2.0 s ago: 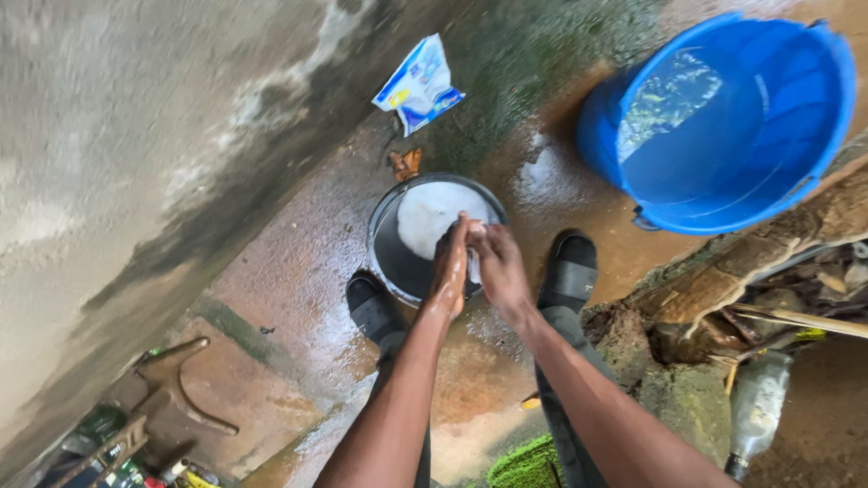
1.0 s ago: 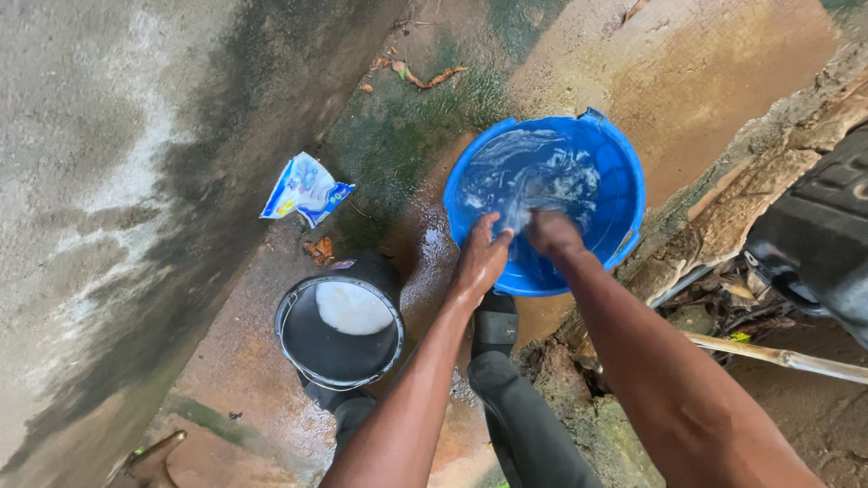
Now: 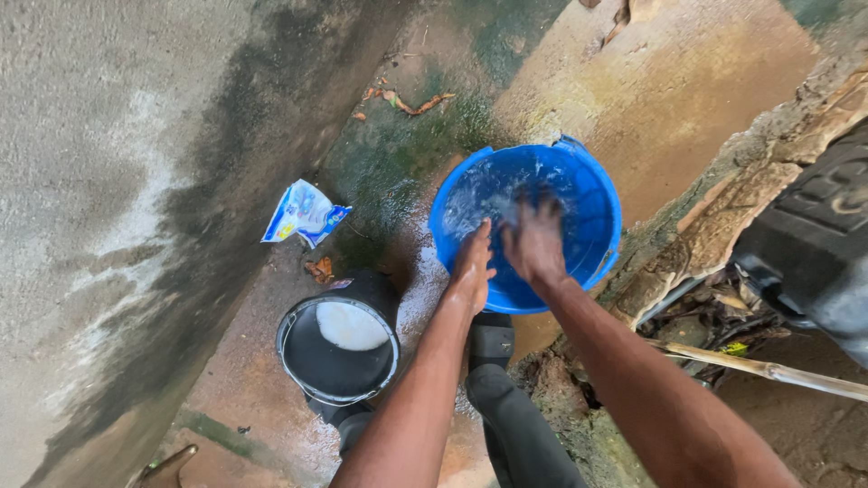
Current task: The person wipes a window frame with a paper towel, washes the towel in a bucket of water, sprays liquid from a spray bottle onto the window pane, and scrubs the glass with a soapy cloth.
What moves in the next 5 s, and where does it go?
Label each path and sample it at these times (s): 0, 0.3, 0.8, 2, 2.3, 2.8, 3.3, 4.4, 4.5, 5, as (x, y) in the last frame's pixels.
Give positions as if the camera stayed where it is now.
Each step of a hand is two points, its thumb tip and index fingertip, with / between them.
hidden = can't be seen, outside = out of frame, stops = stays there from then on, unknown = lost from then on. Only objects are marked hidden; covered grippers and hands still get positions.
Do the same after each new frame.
white cloth: (521, 259) (529, 257) (543, 254) (581, 283) (599, 296) hidden hidden hidden hidden hidden
left hand: (486, 220)/(483, 230) (499, 233)/(495, 239) (531, 232)/(551, 230) (517, 232)/(556, 257) (541, 282)/(570, 273) unknown
right hand: (528, 219)/(547, 191) (528, 232)/(534, 208) (529, 228)/(529, 238) (538, 243)/(522, 264) (626, 294)/(610, 248) unknown

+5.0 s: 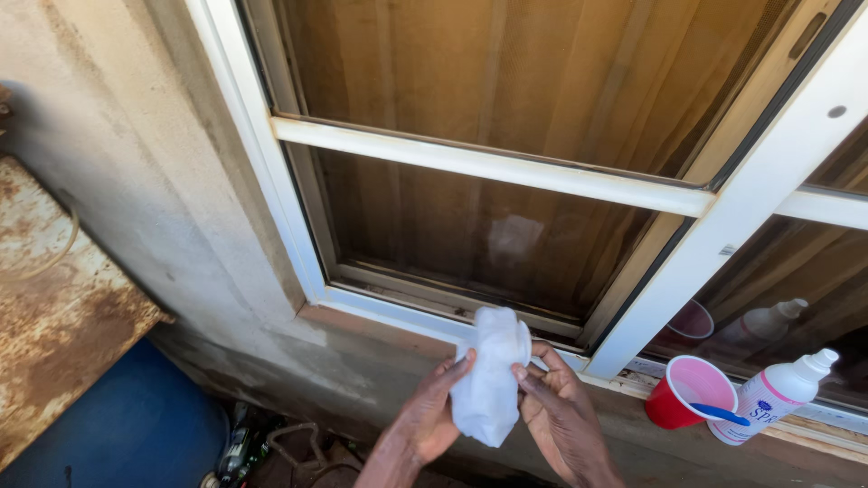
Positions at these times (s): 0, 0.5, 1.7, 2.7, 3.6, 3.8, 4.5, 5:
white cloth: (491, 377) (490, 305) (687, 105) (345, 68) outside outside outside outside
left hand: (467, 362)/(492, 362) (475, 313)/(477, 294) (489, 182)/(500, 162) (353, 119)/(343, 67) (684, 91)/(703, 40) outside outside outside
right hand: (520, 368)/(513, 350) (514, 312)/(514, 301) (631, 122)/(682, 99) (337, 113)/(339, 70) (718, 72)/outside outside outside outside

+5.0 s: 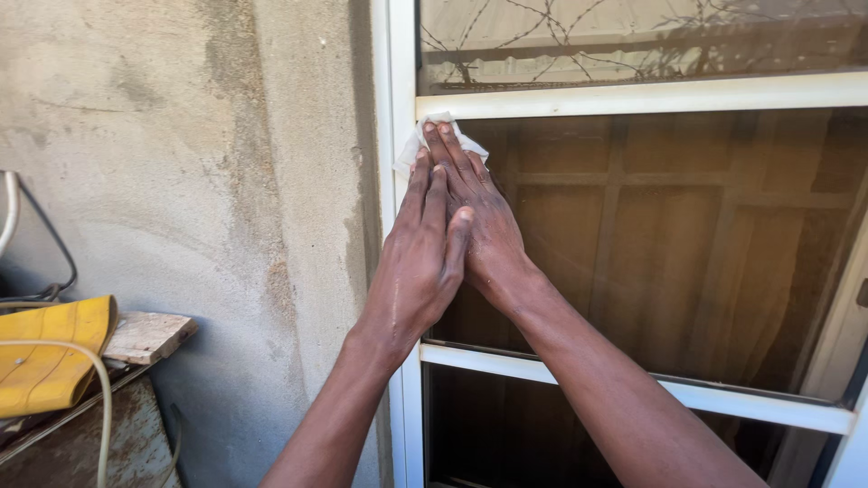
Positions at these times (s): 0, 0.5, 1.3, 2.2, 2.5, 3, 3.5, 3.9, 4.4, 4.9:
white cloth: (438, 146) (633, 145) outside (854, 221) outside (722, 153) (513, 238) (548, 324) (464, 142) (447, 300)
left hand: (456, 211)/(436, 173) (712, 212)/(653, 133) outside outside outside (818, 247)/(747, 156) (589, 294)/(512, 245) (643, 397)/(548, 336) (532, 201)/(454, 147) (502, 370)/(434, 316)
right hand: (419, 207)/(418, 145) (603, 213)/(627, 141) (796, 277)/(865, 201) (765, 314)/(822, 246) (778, 243)/(831, 171) (674, 245)/(714, 163) (527, 301)/(516, 243) (556, 390)/(540, 333) (465, 223)/(456, 144) (446, 369)/(433, 305)

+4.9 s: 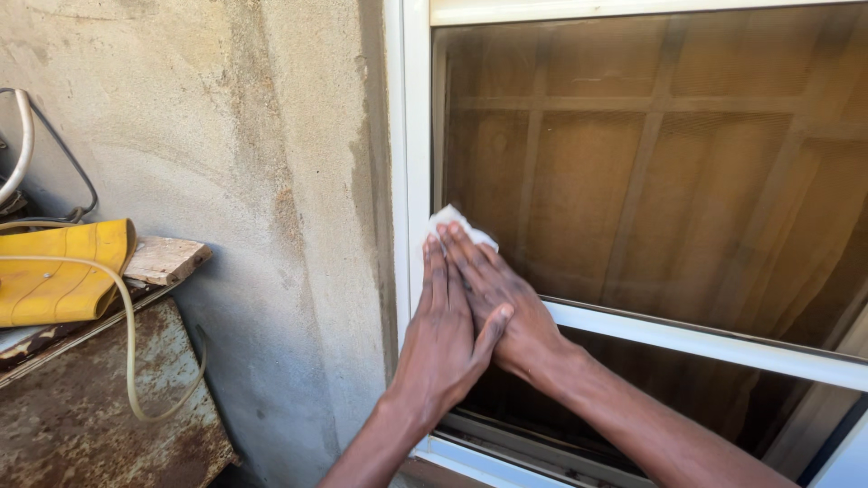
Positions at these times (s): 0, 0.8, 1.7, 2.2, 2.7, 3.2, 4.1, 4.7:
white cloth: (457, 235) (465, 344) (633, 445) (745, 355) (746, 293) (616, 295) (451, 245) (456, 54)
left hand: (510, 307)/(444, 250) (453, 340)/(457, 329) (646, 471)/(636, 435) (718, 336)/(705, 331) (710, 350)/(758, 303) (608, 351)/(621, 310) (452, 316)/(449, 261) (460, 142)/(453, 75)
right hand: (454, 304)/(442, 239) (498, 361)/(486, 337) outside/(663, 449) (753, 356)/(762, 331) (769, 345)/(769, 338) (641, 344)/(623, 305) (473, 289)/(455, 250) (489, 117)/(459, 59)

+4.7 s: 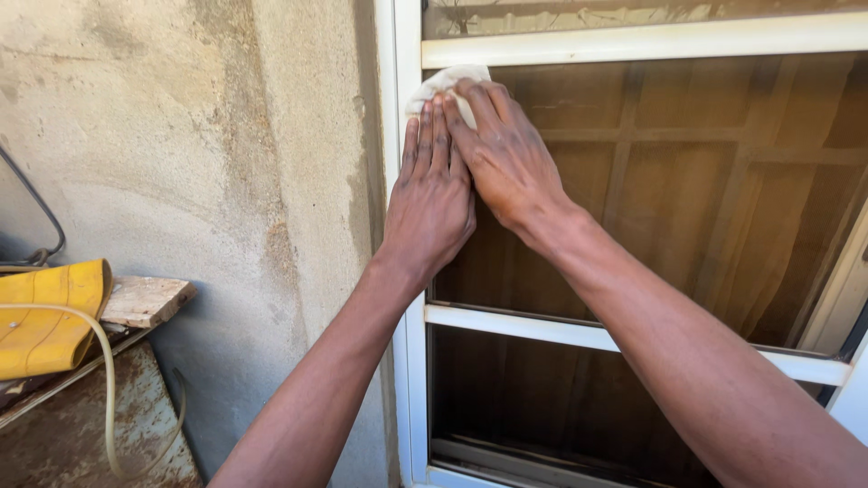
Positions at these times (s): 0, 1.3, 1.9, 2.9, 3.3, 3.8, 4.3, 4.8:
white cloth: (449, 94) outside (799, 327) (503, 296) (440, 291) (448, 209) (431, 76) (505, 304)
left hand: (455, 173)/(447, 112) outside (816, 424)/(797, 350) (522, 375)/(500, 312) (450, 365)/(434, 309) (469, 286)/(440, 227) (453, 156)/(436, 94) (515, 311)/(510, 287)
right hand: (481, 149)/(452, 98) outside (823, 377)/(820, 338) (528, 341)/(509, 296) (464, 329)/(440, 288) (481, 254)/(446, 209) (468, 129)/(441, 77) (534, 333)/(520, 280)

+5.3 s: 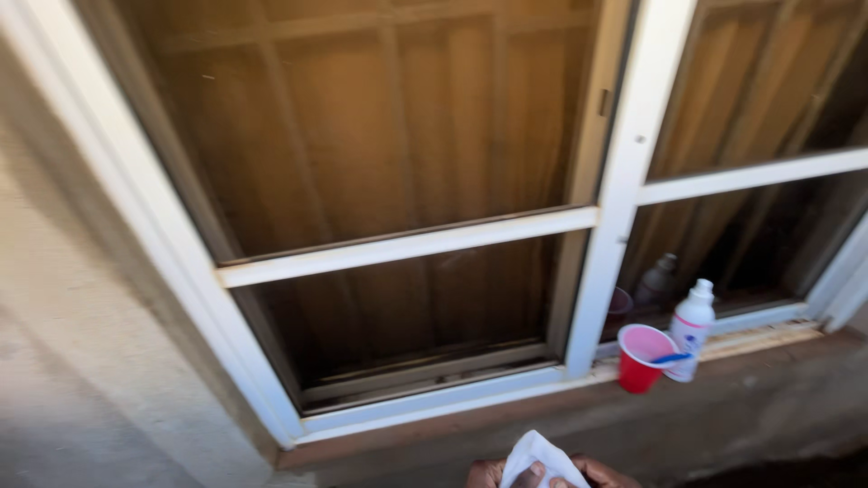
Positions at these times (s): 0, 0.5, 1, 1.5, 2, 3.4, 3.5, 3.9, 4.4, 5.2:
white cloth: (541, 464) (671, 460) (602, 398) (421, 236) outside (365, 325) (398, 336) (604, 391) outside outside
left hand: (528, 451)/(534, 455) (642, 468)/(612, 446) (601, 408)/(577, 377) (404, 236)/(408, 214) (206, 118)/(191, 67) (305, 294)/(313, 254) (372, 315)/(372, 275) (574, 351)/(581, 364) (784, 476)/outside outside
right hand: (553, 472)/(558, 447) (694, 458)/(676, 452) (628, 412)/(600, 375) (441, 245)/(429, 210) (303, 6)/outside (387, 293)/(365, 281) (429, 309)/(409, 295) (641, 383)/(625, 371) outside outside

